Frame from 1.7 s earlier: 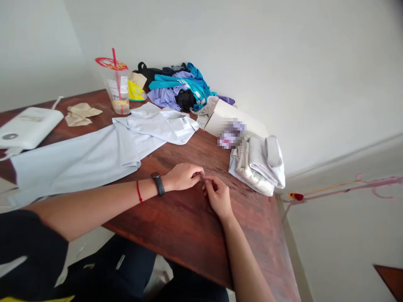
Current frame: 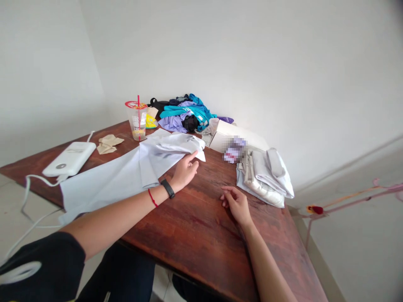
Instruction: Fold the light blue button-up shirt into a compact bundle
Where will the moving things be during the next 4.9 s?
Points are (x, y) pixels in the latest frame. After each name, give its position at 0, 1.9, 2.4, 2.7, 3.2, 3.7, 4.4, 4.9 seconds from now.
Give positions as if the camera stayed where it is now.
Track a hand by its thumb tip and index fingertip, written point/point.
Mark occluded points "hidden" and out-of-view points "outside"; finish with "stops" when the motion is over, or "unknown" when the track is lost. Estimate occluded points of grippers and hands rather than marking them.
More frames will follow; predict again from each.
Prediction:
light blue button-up shirt: (137, 169) (148, 221) (146, 213) (150, 200) (151, 214) stops
right hand: (224, 189)/(222, 188) (243, 186)/(241, 186) (244, 191)/(242, 185) (244, 190)/(240, 184) (242, 189)/(236, 185) (226, 189)/(220, 191) (223, 190)/(219, 196) (271, 195)/(263, 209)

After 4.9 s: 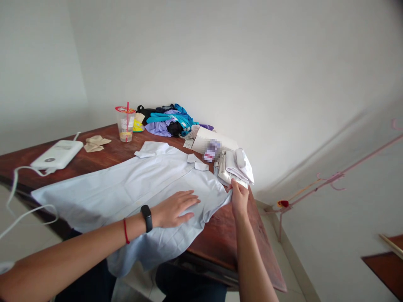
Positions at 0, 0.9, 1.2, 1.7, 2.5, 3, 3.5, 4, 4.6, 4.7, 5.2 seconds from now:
light blue button-up shirt: (139, 193) (136, 194) (132, 197) (149, 200) (165, 202) stops
left hand: (192, 216)/(201, 203) (186, 223)/(195, 204) (182, 234)/(192, 210) (190, 218)/(190, 198) (187, 165)/(190, 162) (188, 165)/(188, 157) (187, 164)/(188, 162) (188, 164)/(189, 159) (188, 164)/(192, 161) (188, 165)/(192, 161) (188, 165)/(187, 162)
right hand: (233, 179)/(229, 191) (190, 212)/(194, 196) (202, 205)/(203, 197) (186, 184)/(194, 177) (186, 173)/(192, 166) (186, 172)/(196, 164) (193, 168)/(199, 161) (189, 170)/(197, 162) (196, 168)/(197, 165) stops

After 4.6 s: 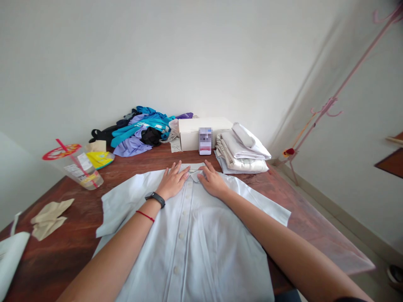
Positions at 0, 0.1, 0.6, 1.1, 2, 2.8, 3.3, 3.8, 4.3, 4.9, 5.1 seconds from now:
left hand: (188, 175)/(190, 167) (188, 175)/(190, 167) (188, 175)/(186, 171) (188, 175)/(184, 164) (188, 175)/(183, 162) (187, 174)/(184, 165) (187, 174)/(186, 168) (186, 173)/(185, 170) (186, 173)/(184, 169) (188, 174)/(183, 162) (188, 174)/(183, 161)

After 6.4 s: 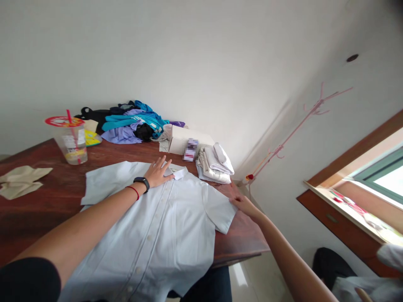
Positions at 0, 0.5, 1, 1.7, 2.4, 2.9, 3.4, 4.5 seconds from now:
light blue button-up shirt: (154, 226) (147, 222) (143, 223) (147, 219) stops
left hand: (174, 174)/(170, 159) (201, 226)/(200, 207) (208, 238)/(207, 211) (213, 248)/(212, 222) (212, 244)/(206, 222) (212, 246)/(212, 217) (212, 251)/(215, 232) (213, 266)/(221, 247)
right hand: (227, 200)/(232, 205) (226, 207)/(224, 196) (207, 183)/(205, 184) (182, 185)/(185, 186) (194, 184)/(193, 181) (195, 190)/(196, 190) (198, 186)/(199, 188) (195, 190)/(196, 189)

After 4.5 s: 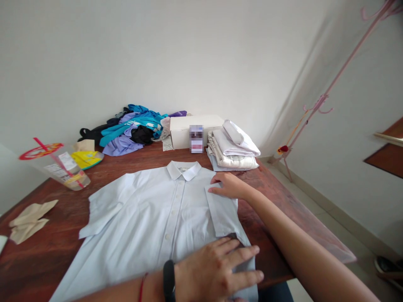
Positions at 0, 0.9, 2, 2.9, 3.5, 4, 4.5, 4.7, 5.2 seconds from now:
light blue button-up shirt: (164, 231) (164, 231) (158, 252) (162, 261) (161, 264) (149, 272) (141, 277) (136, 279) (133, 264)
left hand: outside/(264, 276) outside/(257, 296) outside (239, 299)/outside outside outside outside/(259, 280) outside outside
right hand: (210, 190)/(213, 187) (212, 185)/(214, 185) (211, 184)/(213, 184) (211, 183)/(214, 183) (211, 185)/(213, 184) (242, 204)/(243, 204) (221, 206)/(221, 208) (215, 198)/(222, 208) unknown

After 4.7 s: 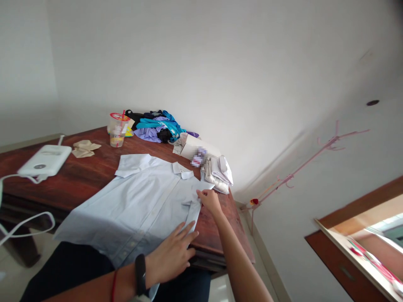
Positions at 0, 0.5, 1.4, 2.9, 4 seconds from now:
light blue button-up shirt: (139, 208) (136, 203) (140, 202) (155, 216) (160, 209)
left hand: (193, 266)/(193, 255) (184, 263)/(179, 263) (174, 249)/(176, 248) (138, 269)/(155, 247) (125, 234)/(133, 218)

